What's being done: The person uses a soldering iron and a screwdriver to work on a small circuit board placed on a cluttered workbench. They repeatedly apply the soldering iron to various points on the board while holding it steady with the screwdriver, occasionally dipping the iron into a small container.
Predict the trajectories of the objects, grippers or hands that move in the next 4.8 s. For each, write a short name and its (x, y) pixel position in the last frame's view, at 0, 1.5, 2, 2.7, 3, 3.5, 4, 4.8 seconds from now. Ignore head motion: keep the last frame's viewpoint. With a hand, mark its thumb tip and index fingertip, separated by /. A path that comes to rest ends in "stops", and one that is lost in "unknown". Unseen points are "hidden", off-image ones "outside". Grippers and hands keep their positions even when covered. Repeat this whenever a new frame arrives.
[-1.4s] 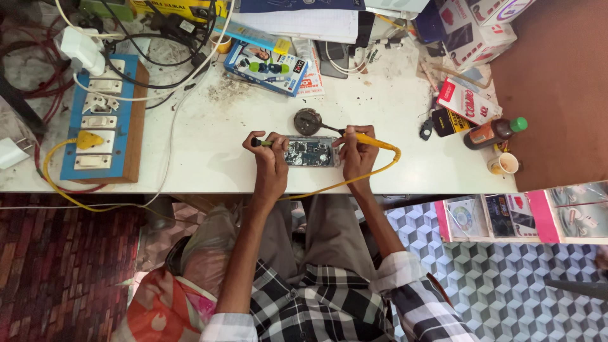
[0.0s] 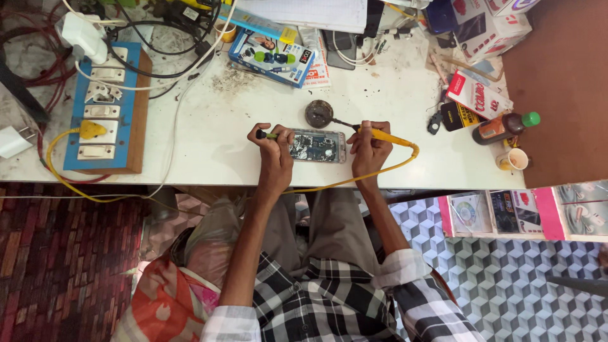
yellow soldering iron: (375, 134) (397, 163) (399, 159) (398, 160) (398, 161) (397, 155) (392, 159) (393, 165)
right hand: (367, 123)/(365, 128) (400, 155)/(390, 160) (397, 153)/(393, 148) (399, 149)/(398, 158) (399, 152)/(398, 156) (391, 155)/(397, 146) (395, 148)/(389, 153) (393, 155)/(384, 159)

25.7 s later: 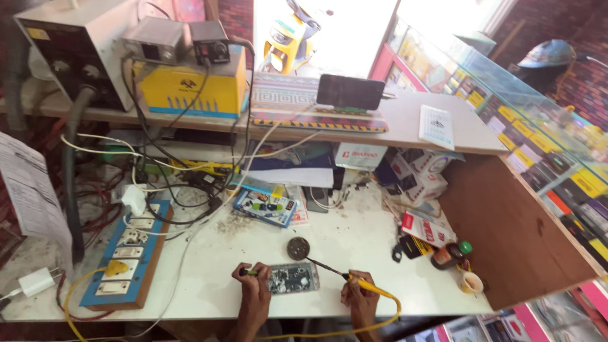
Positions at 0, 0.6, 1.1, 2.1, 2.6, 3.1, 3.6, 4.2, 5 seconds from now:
left hand: (264, 273)/(256, 270) (266, 275)/(257, 273) (265, 269)/(258, 271) (258, 261)/(251, 259) stops
right hand: (353, 275)/(349, 271) (356, 278)/(352, 272) (367, 274)/(356, 276) (354, 269)/(348, 276) stops

